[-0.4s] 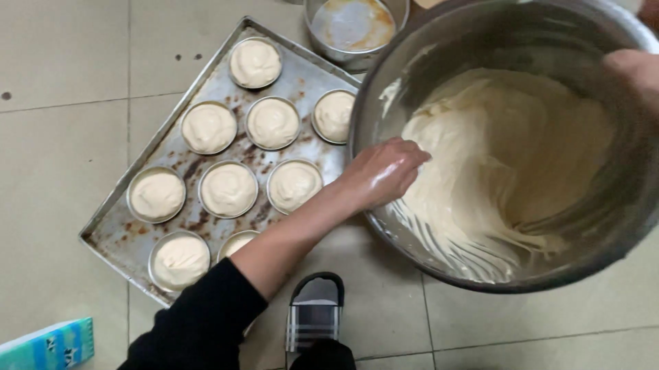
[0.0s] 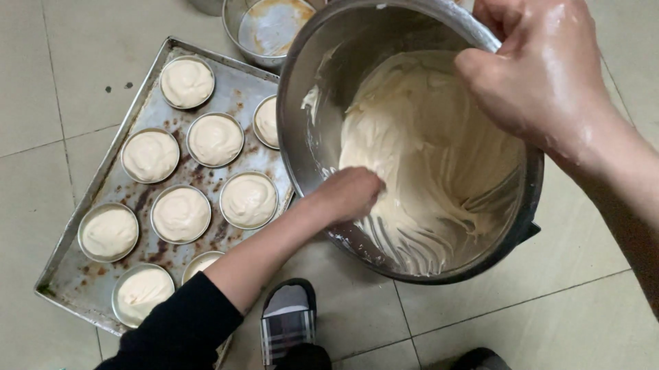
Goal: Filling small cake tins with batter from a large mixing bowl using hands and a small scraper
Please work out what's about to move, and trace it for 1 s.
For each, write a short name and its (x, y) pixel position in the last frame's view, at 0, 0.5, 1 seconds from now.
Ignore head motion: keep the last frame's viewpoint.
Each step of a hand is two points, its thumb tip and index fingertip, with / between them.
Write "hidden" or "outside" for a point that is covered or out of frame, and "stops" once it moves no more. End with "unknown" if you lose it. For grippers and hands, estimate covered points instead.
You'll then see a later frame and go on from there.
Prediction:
left hand: (373, 186)/(377, 191) (365, 194)/(374, 196) (376, 204)/(382, 200)
right hand: (485, 58)/(468, 51) (493, 64)/(461, 44) (480, 69)/(474, 67)

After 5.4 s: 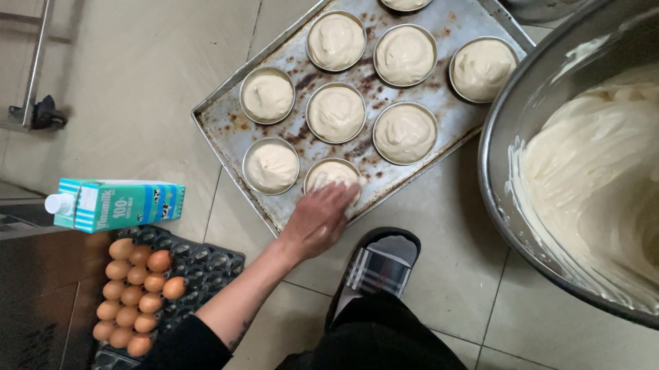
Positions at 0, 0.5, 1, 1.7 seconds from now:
left hand: (343, 215)/(359, 184) (330, 225)/(346, 202) (580, 162)/(608, 159) (625, 221)/(624, 225)

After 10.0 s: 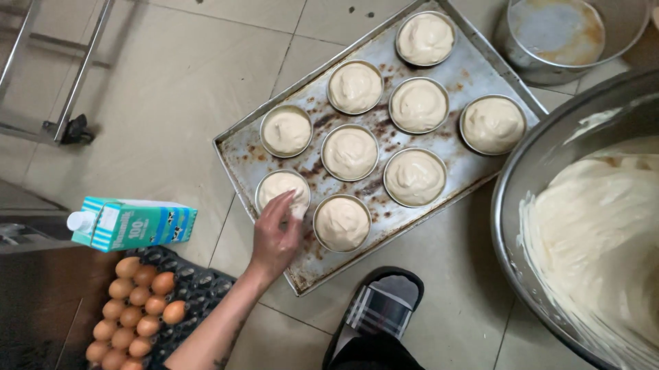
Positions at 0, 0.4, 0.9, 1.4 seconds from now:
left hand: (298, 214)/(298, 195) (596, 205)/(624, 200) (654, 212)/(650, 224) (583, 205)/(583, 214)

